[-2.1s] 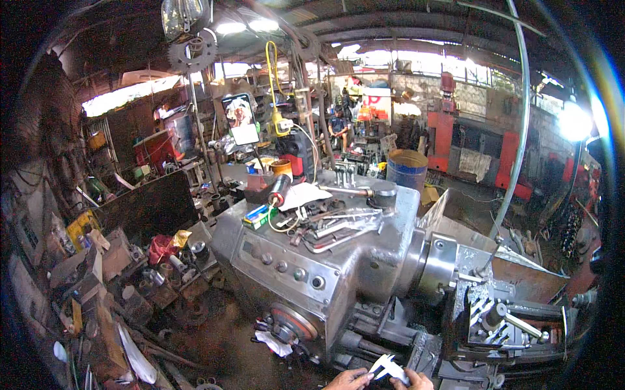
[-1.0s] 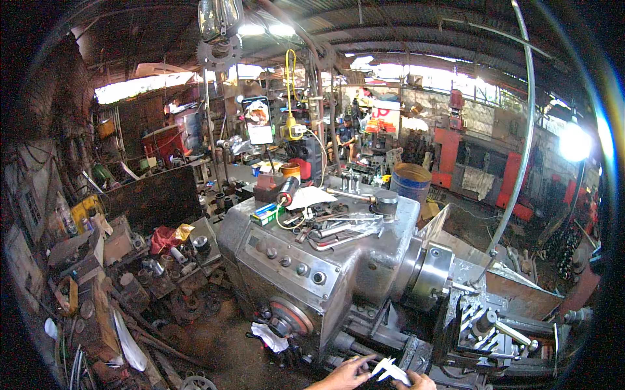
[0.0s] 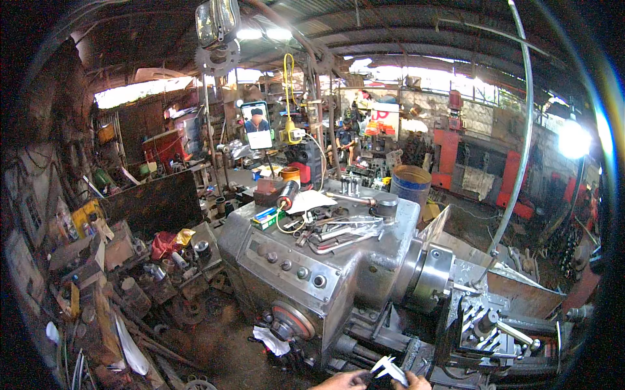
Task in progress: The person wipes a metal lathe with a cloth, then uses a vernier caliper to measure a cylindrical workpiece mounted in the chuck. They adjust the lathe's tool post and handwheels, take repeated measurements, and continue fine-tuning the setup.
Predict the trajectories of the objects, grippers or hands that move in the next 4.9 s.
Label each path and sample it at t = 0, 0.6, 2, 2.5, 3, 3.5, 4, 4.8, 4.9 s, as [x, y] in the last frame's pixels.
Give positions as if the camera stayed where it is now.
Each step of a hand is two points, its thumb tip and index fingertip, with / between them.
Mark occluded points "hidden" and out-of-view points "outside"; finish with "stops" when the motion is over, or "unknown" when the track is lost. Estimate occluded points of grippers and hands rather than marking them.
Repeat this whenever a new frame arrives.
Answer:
silver vernier caliper: [394, 370] [384, 372] [397, 368] [377, 378] [390, 369] [374, 377] [390, 369] [369, 383] [370, 382]
small dark metal part: [365, 377] [373, 380] [364, 382] [362, 381] [345, 371] [357, 381] [347, 375] [348, 381] [348, 381]
left hand: [363, 386]/[365, 369] outside/[376, 365] [368, 380]/[373, 373] [369, 371]/[371, 372] [351, 374]/[352, 370] [361, 374]/[363, 376] [350, 383]/[355, 371] [354, 378]/[357, 377] [354, 379]/[356, 378]
right hand: [395, 383]/[406, 373] [386, 383]/[396, 372] [396, 380]/[406, 368] [380, 385]/[387, 373] [392, 382]/[401, 371] [377, 388]/[385, 376] [392, 381]/[401, 371] outside/[378, 380] outside/[379, 380]

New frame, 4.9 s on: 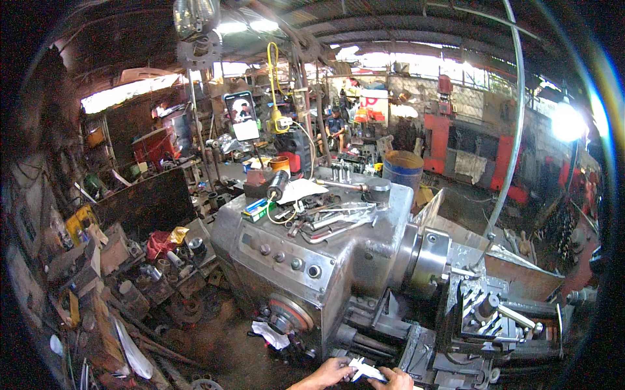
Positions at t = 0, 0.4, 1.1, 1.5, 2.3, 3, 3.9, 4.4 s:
silver vernier caliper: [372, 371] [380, 361] [379, 366] stops
right hand: [370, 381]/[381, 368] [378, 372]/[388, 358] [378, 375]/[387, 363] stops

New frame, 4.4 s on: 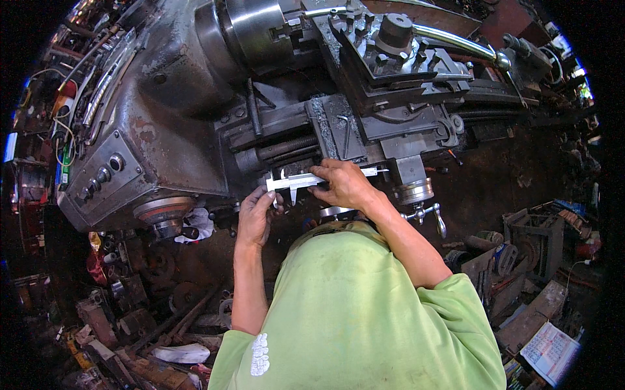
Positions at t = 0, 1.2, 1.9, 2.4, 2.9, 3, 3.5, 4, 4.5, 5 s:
silver vernier caliper: [306, 179] [291, 193] [295, 186] [305, 156] outside outside [346, 2] stops
small dark metal part: [275, 200] [279, 200] [277, 200] [270, 199] [292, 201] [297, 198] hidden hidden hidden hidden
left hand: [272, 191]/[278, 188] [277, 197]/[283, 190] [276, 194]/[282, 188] [271, 196]/[277, 187] [297, 204]/[299, 199] [304, 202]/[302, 195] [329, 228]/[322, 213] stops
right hand: [315, 192]/[313, 171] [305, 182]/[302, 179] [302, 196]/[304, 171] [321, 167]/[324, 145] outside outside [364, 4]/outside [366, 7]/[353, 2] stops

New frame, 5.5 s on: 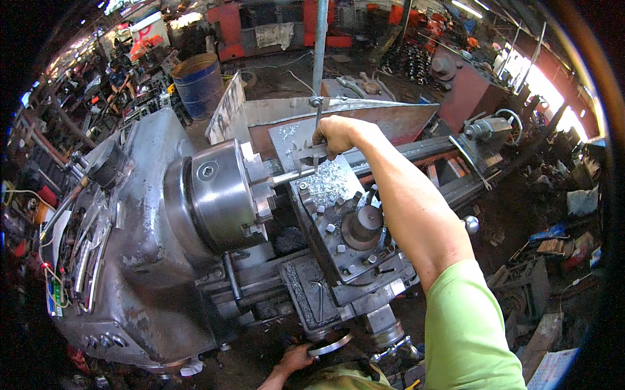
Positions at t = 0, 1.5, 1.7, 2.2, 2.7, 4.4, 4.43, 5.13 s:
silver vernier caliper: [312, 152] [300, 163] [301, 161] [300, 160] [298, 159] stops
left hand: [313, 357]/[312, 347] [352, 352]/[342, 340] [335, 357]/[325, 342] [322, 357]/[318, 354] [317, 359]/[312, 346] [318, 361]/[315, 349] [318, 361]/[316, 350] [316, 357]/[315, 345]
right hand: [335, 158]/[319, 148] [329, 157]/[311, 152] [328, 157]/[309, 152] [327, 155]/[309, 151] [326, 155]/[307, 150] stops

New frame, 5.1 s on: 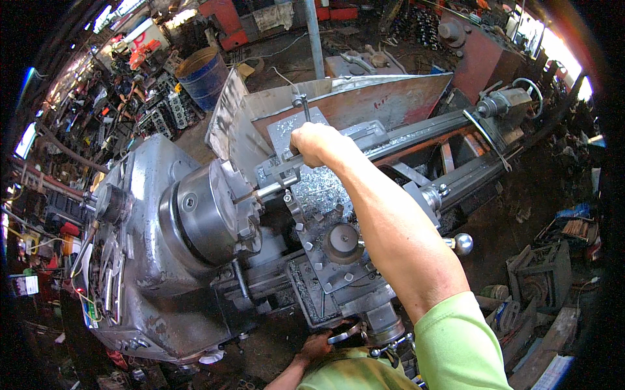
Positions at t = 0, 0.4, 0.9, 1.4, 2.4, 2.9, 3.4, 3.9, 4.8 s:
silver vernier caliper: [287, 164] [293, 158] [202, 190] [277, 340] [374, 301] [381, 299] stops
left hand: [331, 345]/[331, 334] [332, 345]/[334, 336] [303, 340]/[298, 330] [290, 357]/[285, 357] [303, 358]/[297, 356] [315, 364]/[307, 365] [312, 373]/[311, 372] [315, 386]/[307, 389] [312, 384]/[301, 386]
right hand: [315, 156]/[297, 151] [319, 149]/[314, 148] [255, 170]/[225, 150] [319, 333]/[301, 315] [385, 299]/[377, 292] [452, 243]/[457, 237] [424, 238]/[433, 235] [427, 241]/[428, 231] [438, 248]/[442, 247]

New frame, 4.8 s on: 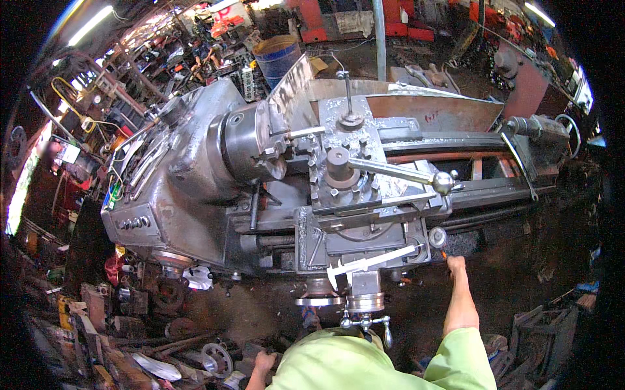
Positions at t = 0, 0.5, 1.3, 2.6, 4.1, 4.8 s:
chrome cross-slide crank handle: [366, 323] [366, 323] [366, 323] [367, 320] [356, 334] [364, 322]
left hand: [276, 353]/[266, 353] [280, 336]/[277, 335] [272, 323]/[269, 327] [158, 211]/[153, 202] stops
right hand: [448, 259]/[452, 261] [445, 268]/[455, 261] [448, 261]/[459, 257] [390, 325]/[402, 312] [370, 323]/[361, 324] [366, 328]/[380, 320]

